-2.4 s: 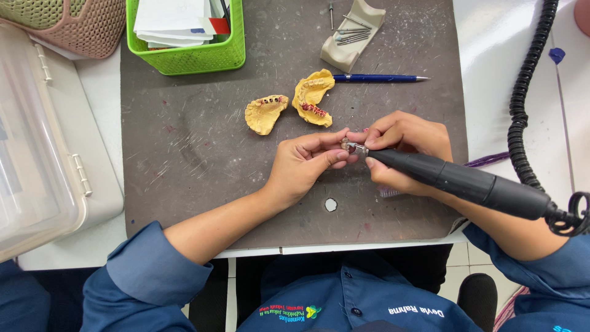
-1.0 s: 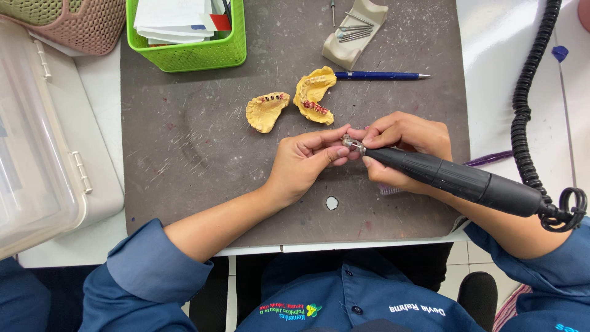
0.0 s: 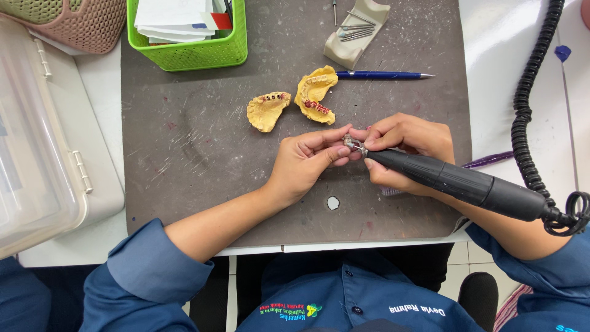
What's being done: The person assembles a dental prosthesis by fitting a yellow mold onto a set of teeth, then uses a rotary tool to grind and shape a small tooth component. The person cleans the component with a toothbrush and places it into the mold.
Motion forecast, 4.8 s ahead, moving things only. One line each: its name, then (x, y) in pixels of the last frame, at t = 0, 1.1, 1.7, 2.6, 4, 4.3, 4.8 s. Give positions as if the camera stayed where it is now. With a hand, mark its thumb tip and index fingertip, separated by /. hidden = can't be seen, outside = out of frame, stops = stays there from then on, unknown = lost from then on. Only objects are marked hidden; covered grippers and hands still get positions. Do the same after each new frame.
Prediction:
black rotary handpiece: (457, 183) (457, 184) (457, 185) (476, 173) (467, 175) (471, 175) (473, 176)
left hand: (341, 147)/(352, 126) (341, 146)/(352, 126) (342, 148)/(352, 125) (344, 152)/(341, 142) stops

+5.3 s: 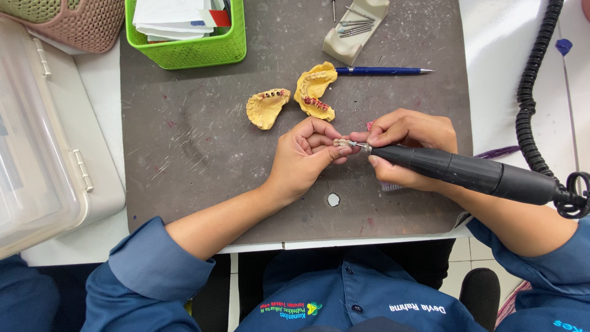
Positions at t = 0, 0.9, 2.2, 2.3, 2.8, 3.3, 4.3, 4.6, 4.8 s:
left hand: (342, 147)/(338, 136) (342, 147)/(338, 138) (340, 147)/(329, 140) (340, 148)/(328, 141) (341, 151)/(337, 140) (344, 153)/(337, 123) stops

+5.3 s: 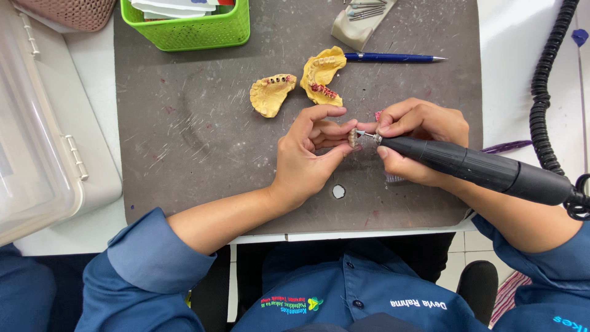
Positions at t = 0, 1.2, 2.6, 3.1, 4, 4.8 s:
black rotary handpiece: (476, 167) (469, 179) (467, 176) (466, 190) stops
left hand: (351, 147)/(340, 111) (350, 149)/(341, 112) (346, 141)/(345, 125) (344, 138)/(342, 125) (348, 143)/(345, 138) (350, 145)/(346, 139)

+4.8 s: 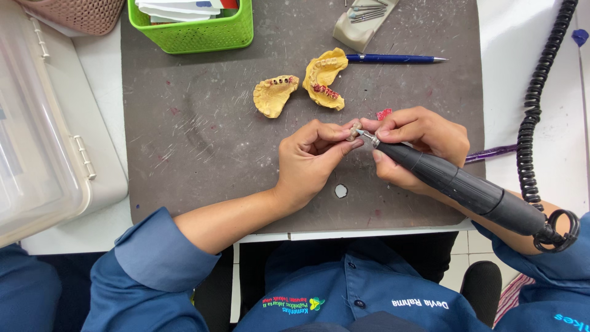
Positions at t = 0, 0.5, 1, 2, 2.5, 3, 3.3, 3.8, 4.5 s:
black rotary handpiece: (462, 186) (463, 187) (468, 180) (464, 181) (456, 174) (472, 165) (471, 174) stops
small dental bridge: (354, 132) (354, 135) (355, 135) (350, 124) (347, 113) (352, 123) (354, 126) stops
left hand: (350, 145)/(347, 139) (352, 146)/(346, 143) (352, 146)/(348, 140) (343, 133)/(341, 102) (343, 127)/(344, 102) (351, 135)/(350, 111) (353, 140)/(352, 115) stops
right hand: (375, 152)/(383, 139) (376, 154)/(385, 139) (380, 146)/(393, 133) (374, 152)/(384, 139) (368, 150)/(374, 135) (383, 140)/(391, 127) (379, 141)/(390, 130) stops

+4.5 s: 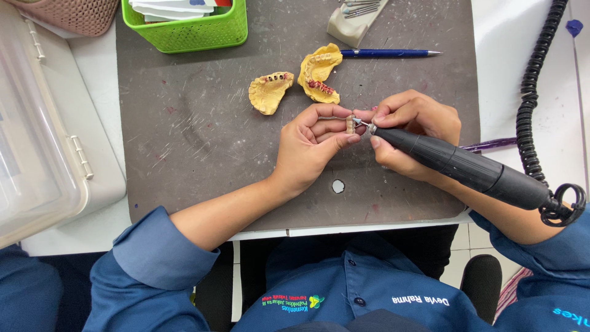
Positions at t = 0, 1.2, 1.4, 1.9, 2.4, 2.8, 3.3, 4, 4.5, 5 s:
black rotary handpiece: (464, 167) (470, 154) (472, 152) (475, 149) (477, 149) (478, 149) (472, 159) (474, 157) (475, 157) (479, 157)
right hand: (372, 136)/(383, 123) (380, 133)/(388, 120) (381, 132)/(388, 119) (382, 133)/(389, 118) (383, 134)/(390, 118) (384, 132)/(391, 116) (379, 136)/(388, 122) stops

